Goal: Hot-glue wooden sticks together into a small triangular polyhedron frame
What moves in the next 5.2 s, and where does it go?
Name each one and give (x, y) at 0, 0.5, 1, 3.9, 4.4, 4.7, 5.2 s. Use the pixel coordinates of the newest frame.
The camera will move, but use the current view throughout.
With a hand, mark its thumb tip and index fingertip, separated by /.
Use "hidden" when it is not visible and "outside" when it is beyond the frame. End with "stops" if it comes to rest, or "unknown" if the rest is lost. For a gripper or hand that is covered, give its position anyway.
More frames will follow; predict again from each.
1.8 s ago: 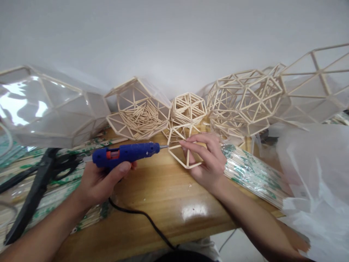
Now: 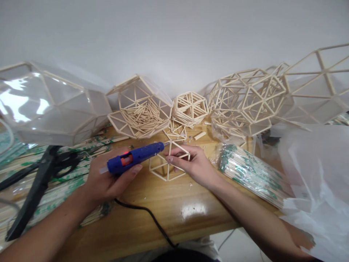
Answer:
blue hot glue gun: (135, 156) (137, 159) (138, 161) (123, 151) (123, 150) (123, 149) (124, 147)
left hand: (140, 164)/(130, 172) (140, 165)/(134, 170) (141, 169)/(132, 171) (127, 160)/(131, 158) unknown

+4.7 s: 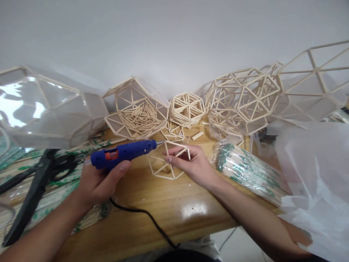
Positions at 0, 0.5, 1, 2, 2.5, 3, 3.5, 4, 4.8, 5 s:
right hand: (162, 162)/(163, 156) (162, 165)/(162, 158) (162, 165)/(164, 159) (162, 166)/(164, 159) (162, 165)/(164, 158) (162, 166)/(164, 159) (161, 168)/(163, 161) (162, 167)/(164, 160) (164, 169)/(167, 160) (167, 162)/(169, 157)

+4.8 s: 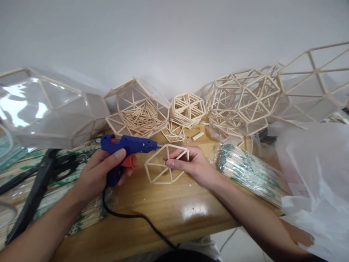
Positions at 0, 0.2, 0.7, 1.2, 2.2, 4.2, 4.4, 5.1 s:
blue hot glue gun: (125, 148) (122, 146) (110, 138) (122, 150) (141, 168) (131, 165) (134, 167) (136, 168)
left hand: (128, 151)/(132, 163) (125, 149)/(129, 161) (115, 140)/(123, 149) unknown
right hand: (164, 169)/(168, 160) (167, 162)/(169, 157) (167, 161)/(169, 154) (164, 158)/(174, 153) (160, 164)/(172, 158) (164, 157)/(168, 156) (163, 158)/(168, 157) (166, 157)/(167, 155)

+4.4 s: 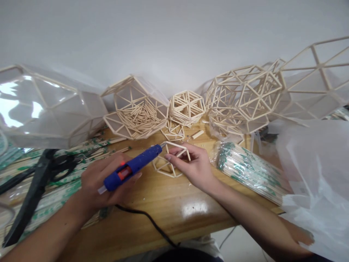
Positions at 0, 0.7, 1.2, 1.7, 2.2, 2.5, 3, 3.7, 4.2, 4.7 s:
blue hot glue gun: (133, 167) (134, 168) (120, 153) (122, 152) (121, 152) (122, 152) (123, 153) (124, 152) (125, 155) (124, 155)
small hexagonal wooden stick frame: (171, 159) (171, 159) (169, 160) (168, 162) (167, 164) (167, 165) (167, 168) stops
left hand: (136, 171)/(130, 174) (137, 172)/(136, 169) (126, 161)/(131, 166) (128, 159)/(134, 166) (126, 157)/(132, 165) (127, 158)/(133, 164) (128, 161)/(134, 166) (129, 160)/(135, 165) stops
right hand: (162, 158)/(167, 156) (166, 156)/(166, 155) (162, 160)/(168, 157) (162, 163)/(168, 159) (162, 165)/(167, 160) (163, 166)/(168, 161) (163, 171)/(169, 162) stops

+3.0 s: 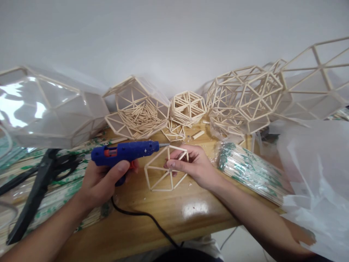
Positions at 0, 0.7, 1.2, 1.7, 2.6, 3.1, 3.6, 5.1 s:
blue hot glue gun: (124, 153) (125, 152) (126, 154) (125, 154) (125, 154) (121, 154) (124, 156) (128, 159)
small hexagonal wooden stick frame: (167, 168) (168, 169) (168, 169) (168, 169) (168, 170) (169, 171) (169, 168) (174, 152)
right hand: (164, 171)/(170, 162) (165, 168)/(170, 163) (166, 168)/(170, 163) (166, 170)/(170, 163) (166, 169)/(170, 163) (167, 171)/(171, 163) (166, 166)/(169, 161) (167, 154)/(171, 150)

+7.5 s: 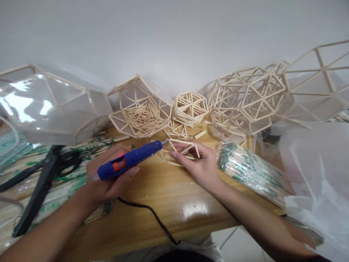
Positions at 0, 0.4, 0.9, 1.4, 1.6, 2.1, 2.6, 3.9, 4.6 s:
blue hot glue gun: (130, 159) (131, 161) (132, 163) (132, 163) (131, 163) (133, 165) (132, 165) (127, 166) (132, 167)
left hand: (134, 164)/(130, 168) (135, 164)/(133, 165) (136, 164)/(136, 162) (136, 165)/(135, 167) (136, 165)/(134, 166) (137, 168)/(136, 165) (134, 166)/(135, 168) (130, 168)/(134, 166) (136, 167)/(136, 166)

